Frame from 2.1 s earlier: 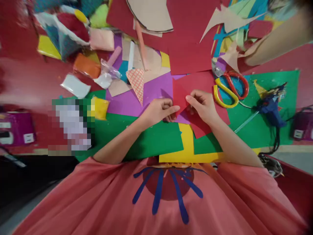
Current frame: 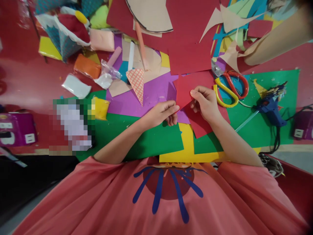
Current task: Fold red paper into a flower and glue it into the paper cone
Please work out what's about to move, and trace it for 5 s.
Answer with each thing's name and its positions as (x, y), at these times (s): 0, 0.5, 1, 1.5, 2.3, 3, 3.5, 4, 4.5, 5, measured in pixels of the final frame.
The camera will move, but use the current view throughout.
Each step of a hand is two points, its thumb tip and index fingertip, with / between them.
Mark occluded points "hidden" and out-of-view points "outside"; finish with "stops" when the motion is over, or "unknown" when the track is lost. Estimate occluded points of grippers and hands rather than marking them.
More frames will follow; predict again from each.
small red paper square: (184, 93) (185, 91) (184, 103) (180, 110) (176, 102) (178, 106) (175, 106) (179, 106) (185, 108) (180, 113)
left hand: (184, 106)/(173, 114) (183, 107)/(173, 115) (178, 104)/(171, 113) (173, 105)/(167, 116) (166, 90)/(159, 101) (174, 98)/(169, 92) (172, 97)/(167, 94) (176, 104)/(175, 106) (181, 105)/(175, 107) (178, 111)/(173, 113)
right hand: (188, 89)/(194, 100) (191, 88)/(195, 99) (177, 112)/(180, 112) (186, 99)/(189, 103) (189, 98)/(187, 86) (184, 101)/(177, 99) (178, 109)/(178, 111) (179, 103)/(181, 111) (178, 107)/(178, 112) (177, 106)/(180, 109)

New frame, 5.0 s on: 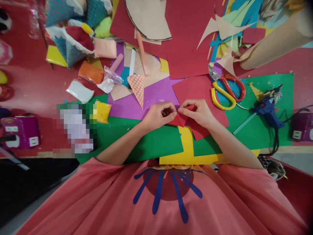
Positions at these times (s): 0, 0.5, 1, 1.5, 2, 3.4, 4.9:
small red paper square: (179, 116) (181, 101) (186, 96) (188, 96) (188, 107) (171, 104) (177, 98)
left hand: (177, 114)/(172, 116) (166, 100)/(160, 103) (173, 98)/(163, 103) (172, 98)/(163, 104) (184, 121)/(180, 105) (169, 96)/(167, 97) (172, 101)/(163, 106)
right hand: (176, 109)/(179, 112) (196, 87)/(197, 95) (195, 91)/(185, 94) (189, 101)/(185, 94) (180, 107)/(181, 107) (181, 111)/(173, 97) (183, 104)/(184, 107)

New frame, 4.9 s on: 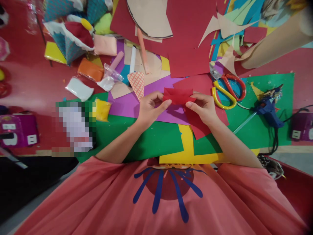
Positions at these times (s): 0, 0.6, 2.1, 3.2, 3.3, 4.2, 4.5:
small red paper square: (178, 97) (177, 103) (178, 103) stops
left hand: (173, 100)/(164, 104) (173, 102)/(173, 94) (172, 97)/(173, 96) (178, 106)/(173, 103) (180, 107)/(172, 109) (178, 103)/(169, 107) (178, 102)/(168, 106)
right hand: (184, 103)/(185, 106) (182, 104)/(192, 97) (184, 98)/(186, 99) (180, 105)/(186, 107) stops

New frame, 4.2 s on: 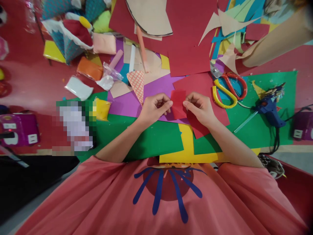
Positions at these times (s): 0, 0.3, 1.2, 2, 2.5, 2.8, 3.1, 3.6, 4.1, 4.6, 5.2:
small red paper square: (179, 104) (177, 105) (176, 108) (178, 103) (180, 101) (180, 100) (181, 99) (182, 98) (183, 96) (180, 102) (182, 105)
left hand: (178, 102)/(169, 106) (178, 101)/(168, 105) (173, 98)/(166, 103) (180, 103)/(168, 111) (180, 102)/(170, 110) (179, 100)/(170, 110) (180, 102)/(170, 110) (180, 102)/(171, 110) (180, 103)/(171, 110) stops
right hand: (182, 102)/(187, 105) (180, 103)/(187, 107) (178, 106)/(184, 108) (181, 102)/(186, 108) (184, 99)/(188, 105) (183, 99)/(188, 105) (186, 97)/(189, 103) (186, 95)/(190, 102) (189, 94)/(192, 102) (186, 101)/(188, 106) (191, 93)/(186, 106)

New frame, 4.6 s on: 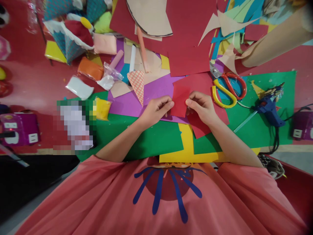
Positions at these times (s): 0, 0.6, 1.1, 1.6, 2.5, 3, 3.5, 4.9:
small red paper square: (179, 102) (181, 105) (179, 97) (183, 101) (182, 104) (175, 103) (175, 101) (175, 97)
left hand: (178, 102)/(168, 110) (178, 103)/(168, 111) (176, 99)/(170, 107) (182, 113)/(179, 96) (183, 118)/(182, 99) (173, 102)/(174, 101) (173, 101)/(173, 100) (176, 114)/(173, 84)
right hand: (186, 100)/(188, 105) (191, 93)/(186, 106) (178, 112)/(182, 108) (174, 112)/(176, 112) (174, 112)/(180, 113) (179, 103)/(186, 110) (182, 100)/(193, 107) (181, 102)/(186, 105)

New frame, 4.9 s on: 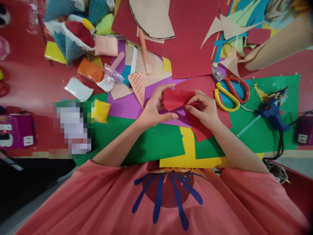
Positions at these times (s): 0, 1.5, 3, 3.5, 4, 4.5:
small red paper square: (177, 100) (178, 106) (179, 116) (180, 106) stops
left hand: (178, 117)/(175, 87) (178, 104)/(179, 101) (179, 108)/(181, 97) (183, 109)/(176, 108) (180, 105)/(171, 107) (180, 105)/(169, 108)
right hand: (183, 106)/(188, 108) (182, 106)/(182, 103) (181, 113)/(185, 117) (183, 106)/(188, 111) stops

